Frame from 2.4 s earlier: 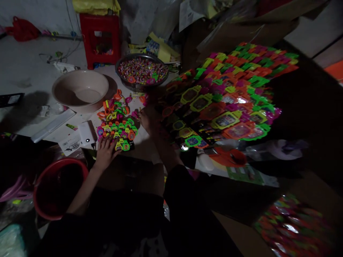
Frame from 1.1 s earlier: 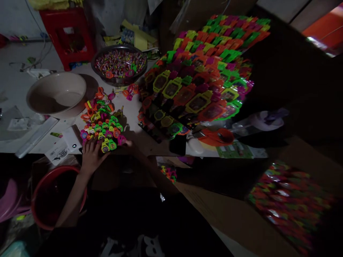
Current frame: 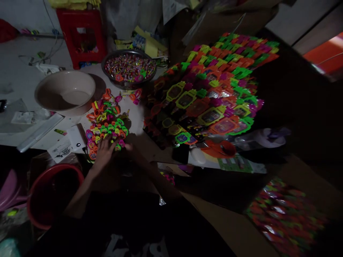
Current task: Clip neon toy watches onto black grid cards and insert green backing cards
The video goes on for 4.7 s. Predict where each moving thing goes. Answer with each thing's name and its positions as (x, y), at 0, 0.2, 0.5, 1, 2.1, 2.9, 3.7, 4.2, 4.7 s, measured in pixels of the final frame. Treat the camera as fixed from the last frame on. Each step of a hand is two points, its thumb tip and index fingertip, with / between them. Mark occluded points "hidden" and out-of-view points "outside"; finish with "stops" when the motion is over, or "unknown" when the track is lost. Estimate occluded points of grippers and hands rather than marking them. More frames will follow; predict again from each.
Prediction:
yellow toy watch: hidden hidden hidden (129, 121) (130, 146) (124, 147) stops
orange toy watch: hidden hidden hidden hidden hidden hidden hidden (132, 127) (133, 142)
right hand: (121, 148)/(117, 149) (120, 149)/(115, 148) (118, 150)/(114, 150) (133, 125)/(127, 120) (125, 151)/(124, 148) (122, 151)/(121, 149) (118, 109)/(115, 110) (129, 131)/(129, 130) (128, 145)/(131, 146)

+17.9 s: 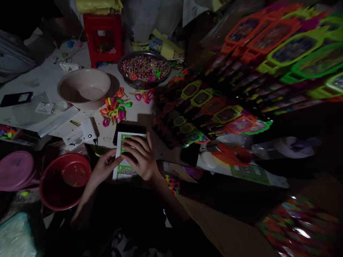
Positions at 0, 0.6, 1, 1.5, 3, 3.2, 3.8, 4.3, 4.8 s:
sheet of green labels: (128, 157) (125, 160) (128, 164) (129, 164) (106, 173) hidden hidden hidden hidden
green label card: hidden hidden hidden hidden (129, 144) (130, 141) (130, 131) (130, 132) (129, 134)
left hand: (124, 157)/(126, 152) (124, 160)/(126, 158) (127, 162)/(129, 161) (128, 163)/(132, 162) (119, 149)/(124, 156) unknown
right hand: (123, 156)/(120, 147) (125, 157)/(121, 154) (125, 160)/(121, 158) (126, 160)/(125, 159) (137, 144)/(137, 143) (137, 138)/(138, 146) (136, 131)/(137, 137) (136, 131)/(137, 138) (134, 133)/(136, 136)

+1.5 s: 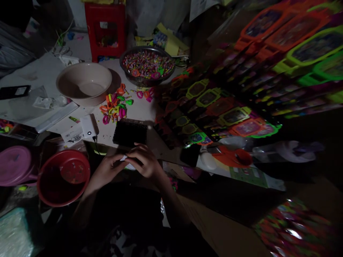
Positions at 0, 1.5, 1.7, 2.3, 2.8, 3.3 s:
sheet of green labels: (129, 163) (105, 172) hidden hidden hidden hidden
green label card: hidden (129, 143) (130, 139) (131, 130) (131, 130) (129, 132)
left hand: (128, 162)/(132, 161) (119, 148)/(124, 155) unknown
right hand: (126, 159)/(124, 159) (137, 143)/(137, 142) (138, 137)/(138, 144) (137, 129)/(137, 136) (137, 130)/(137, 136) (134, 131)/(136, 134)

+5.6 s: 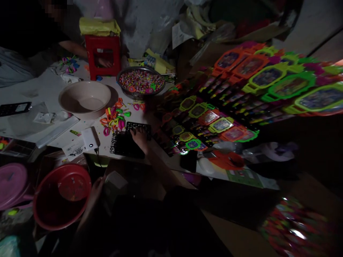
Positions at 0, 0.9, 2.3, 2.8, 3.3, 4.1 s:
sheet of green labels: (114, 186) (122, 170) (122, 187) (119, 164) (118, 159) (119, 152)
green label card: hidden hidden (129, 162) (128, 147) (126, 143) (127, 141)
left hand: (107, 175)/(108, 179) (117, 162)/(118, 165) (124, 164)/(121, 168) (123, 146)/(119, 151) (120, 143)/(118, 146) (122, 142)/(119, 147)
right hand: (132, 131)/(135, 129) (120, 165)/(118, 166) (131, 161)/(128, 152) (134, 146)/(135, 151) (131, 144)/(133, 149) (131, 143)/(133, 146)

